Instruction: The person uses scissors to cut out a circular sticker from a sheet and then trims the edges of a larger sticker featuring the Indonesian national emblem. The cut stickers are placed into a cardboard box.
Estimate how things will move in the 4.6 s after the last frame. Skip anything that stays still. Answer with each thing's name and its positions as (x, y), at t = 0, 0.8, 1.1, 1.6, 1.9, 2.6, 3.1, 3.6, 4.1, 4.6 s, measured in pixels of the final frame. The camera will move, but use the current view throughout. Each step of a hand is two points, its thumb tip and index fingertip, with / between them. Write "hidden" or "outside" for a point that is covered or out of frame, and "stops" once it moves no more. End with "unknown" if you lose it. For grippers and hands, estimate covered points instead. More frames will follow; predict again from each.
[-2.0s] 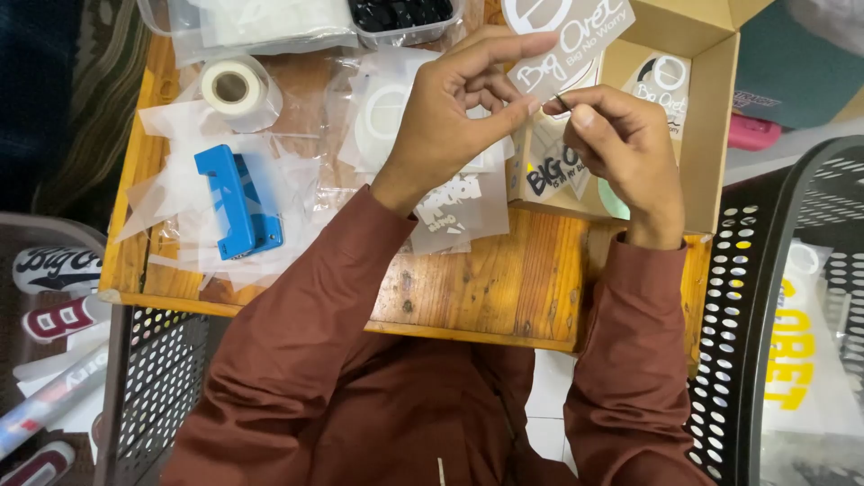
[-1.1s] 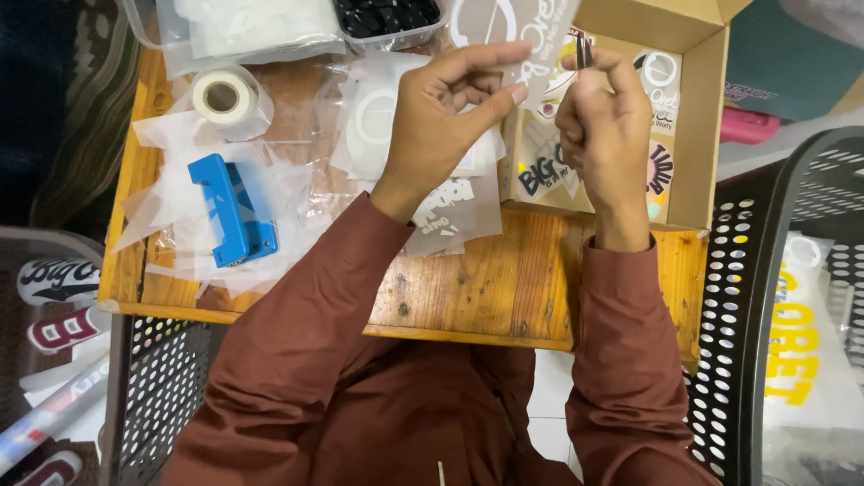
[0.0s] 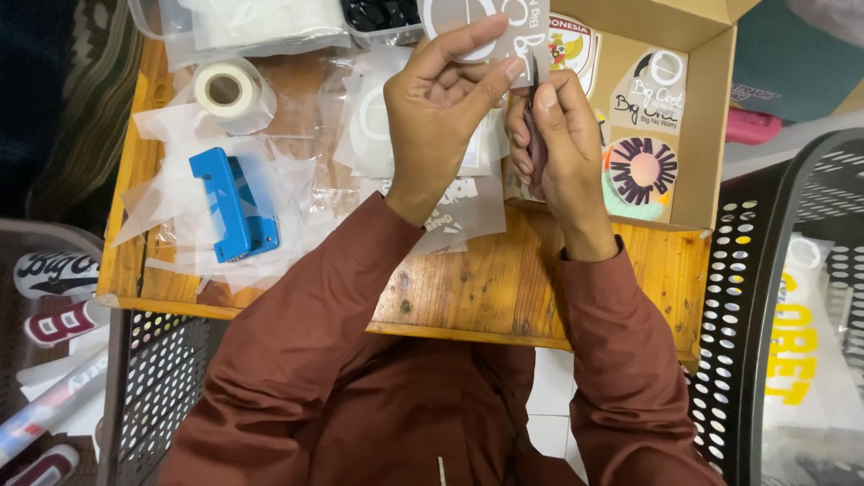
translucent sticker with white Big Oret logo: (491, 27) (491, 26) (490, 27) (490, 28) (490, 29) (471, 15) (425, 8) (537, 42) (568, 52) (566, 54)
small black-bladed thread snips: (535, 119) (535, 119) (535, 119) (535, 120) (534, 120) (531, 120) (506, 162) (631, 51) (645, 69) (640, 70)
left hand: (517, 69)/(497, 22) (516, 74)/(496, 29) (516, 71)/(494, 27) (517, 73)/(496, 30) (517, 72)/(496, 30) (501, 56)/(475, 13) (460, 21)/outside (527, 102)/(529, 71) (450, 195)/(452, 168) (451, 172)/(447, 176)
right hand: (542, 90)/(528, 105) (541, 94)/(523, 103) (542, 94)/(525, 103) (543, 93)/(528, 107) (542, 93)/(525, 104) (533, 100)/(514, 111) (478, 174)/(462, 140) (616, 53)/(583, 51) (599, 57)/(607, 67) (596, 58)/(607, 70)

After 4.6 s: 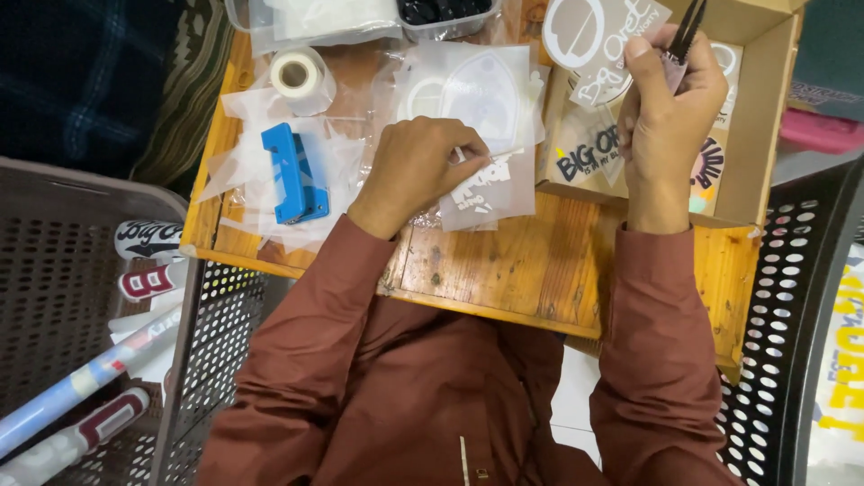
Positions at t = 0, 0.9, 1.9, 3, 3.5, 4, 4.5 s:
shield-shaped Indonesia emblem sticker: (482, 97) (482, 97) (474, 90) (470, 92) (469, 97) (470, 94) (461, 99)
left hand: (486, 155)/(482, 159) (462, 161)/(472, 153) (466, 181)/(462, 156) (464, 169)/(470, 164) (475, 159)/(453, 139) (452, 131)/(458, 127) (430, 115)/(428, 122)

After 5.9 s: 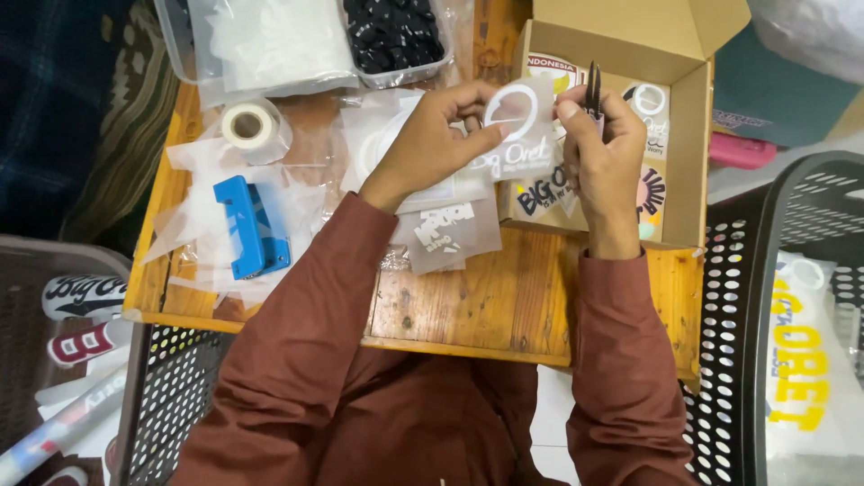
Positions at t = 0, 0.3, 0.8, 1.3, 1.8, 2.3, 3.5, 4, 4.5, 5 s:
translucent sticker with white Big Oret logo: (517, 130) (518, 141) (508, 133) (508, 130) (513, 126) (502, 99) (508, 87) (505, 85) (513, 90) (495, 68)
small black-bladed thread snips: (593, 108) (588, 111) (585, 114) (587, 111) (595, 105) (558, 125) (588, 116) (586, 115) (595, 112) (554, 125)
left hand: (505, 130)/(514, 116) (508, 140)/(523, 125) (509, 117)/(507, 120) (508, 116)/(504, 121) (507, 122)/(504, 112) (499, 103)/(490, 80) (509, 112)/(525, 118) (509, 116)/(519, 93) (511, 124)/(515, 101) (497, 99)/(497, 69)
right hand: (565, 104)/(564, 108) (553, 105)/(555, 109) (546, 110)/(557, 120) (550, 106)/(555, 106) (570, 96)/(561, 111) (565, 99)/(537, 95) (564, 111)/(546, 113) (545, 117)/(562, 101) (556, 102)/(569, 92) (564, 106)/(527, 104)

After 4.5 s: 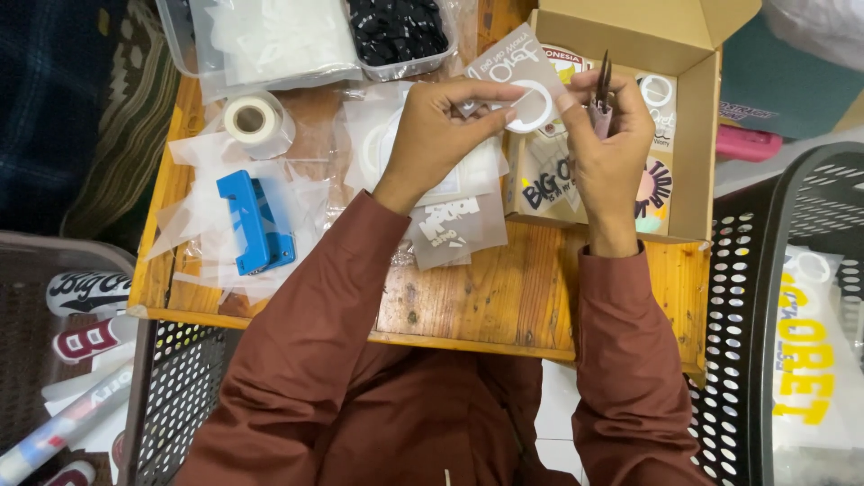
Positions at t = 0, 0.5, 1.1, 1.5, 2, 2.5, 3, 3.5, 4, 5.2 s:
translucent sticker with white Big Oret logo: (518, 81) (501, 58) (521, 72) (523, 86) (496, 73) (511, 91) (513, 93) (508, 94) stops
small black-bladed thread snips: (602, 103) (561, 116) (589, 109) (598, 109) (554, 116) (549, 130) stops
left hand: (517, 115)/(521, 92) (503, 90)/(503, 59) (524, 113)/(517, 82) (531, 110)/(529, 113) (511, 89)/(506, 90) (524, 105)/(523, 125) (529, 111)/(532, 132) (527, 109)/(533, 134) (529, 113)/(530, 143) (525, 116)/(525, 138)
right hand: (563, 93)/(576, 82) (572, 97)/(533, 95) (564, 102)/(564, 113) (564, 97)/(569, 105) (571, 100)/(534, 92) (568, 104)/(530, 96) (569, 103)/(537, 108) stops

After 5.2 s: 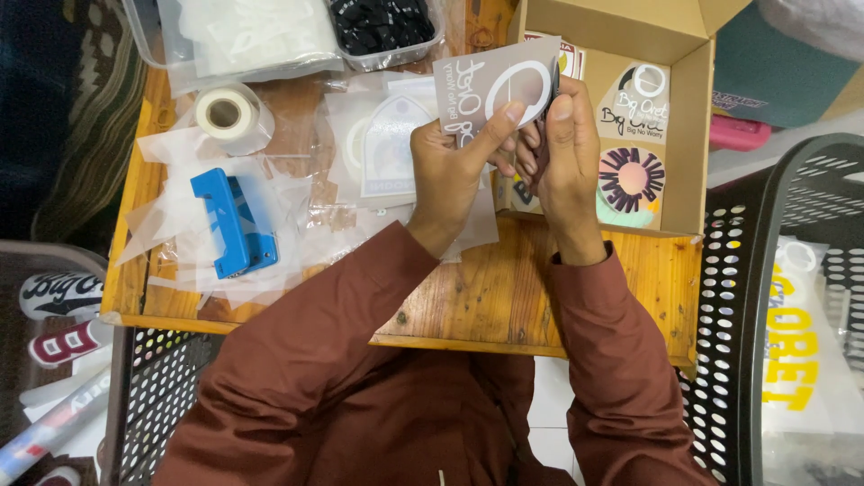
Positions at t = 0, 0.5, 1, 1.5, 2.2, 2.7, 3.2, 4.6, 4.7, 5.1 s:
translucent sticker with white Big Oret logo: (495, 89) (496, 92) (498, 93) (503, 97) (503, 98) (504, 98) (503, 97) (515, 98) stops
small black-bladed thread snips: (544, 124) (550, 114) (552, 114) (558, 111) (556, 112) (558, 112) (558, 110) (570, 116) stops
left hand: (517, 110)/(517, 134) (520, 114)/(512, 143) (520, 115)/(514, 139) (522, 115)/(516, 146) (523, 116)/(514, 150) (523, 119)/(514, 148) (522, 118)/(518, 140) (531, 124)/(522, 140) stops
right hand: (561, 102)/(530, 100) (563, 98)/(535, 99) (564, 98)/(535, 103) (569, 99)/(541, 105) (568, 98)/(540, 107) (569, 98)/(538, 105) (568, 98)/(542, 107) (579, 103)/(566, 126) (579, 104)/(568, 127) (580, 108)/(576, 133)

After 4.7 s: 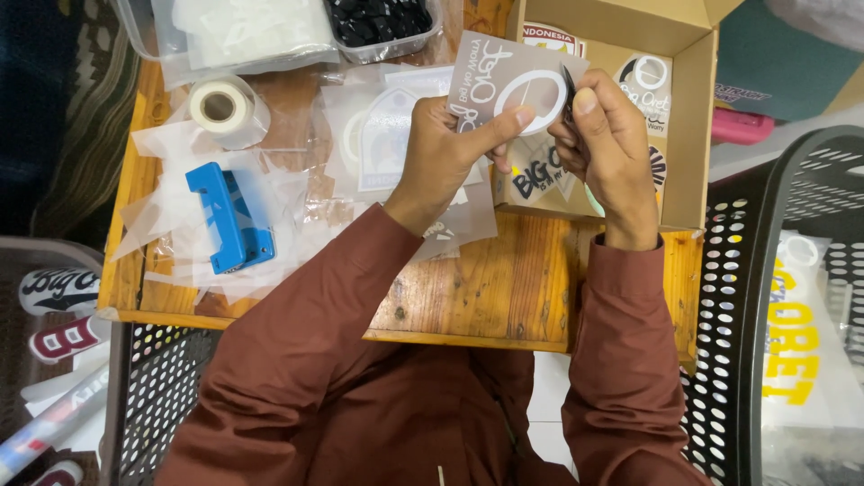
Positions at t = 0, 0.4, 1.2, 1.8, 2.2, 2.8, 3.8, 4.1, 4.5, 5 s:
translucent sticker with white Big Oret logo: (514, 89) (514, 87) (515, 86) (497, 67) (499, 69) (502, 72) (499, 72) (506, 86) stops
small black-bladed thread snips: (570, 108) (570, 109) (574, 113) (595, 88) (603, 101) (572, 117) stops
left hand: (529, 115)/(518, 139) (530, 116)/(519, 132) (531, 121)/(507, 151) (510, 97)/(502, 92) (507, 89)/(508, 105) (513, 93)/(506, 120) (508, 92)/(503, 115) (518, 106)/(507, 132) (520, 111)/(510, 132) (518, 113)/(503, 136)
right hand: (579, 95)/(568, 119) (581, 99)/(577, 125) (582, 106)/(572, 130) (590, 102)/(567, 90) (569, 95)/(548, 99) (576, 99)/(572, 142) (574, 102)/(550, 123) (573, 106)/(569, 135) (570, 103)/(570, 142) (573, 102)/(576, 145)

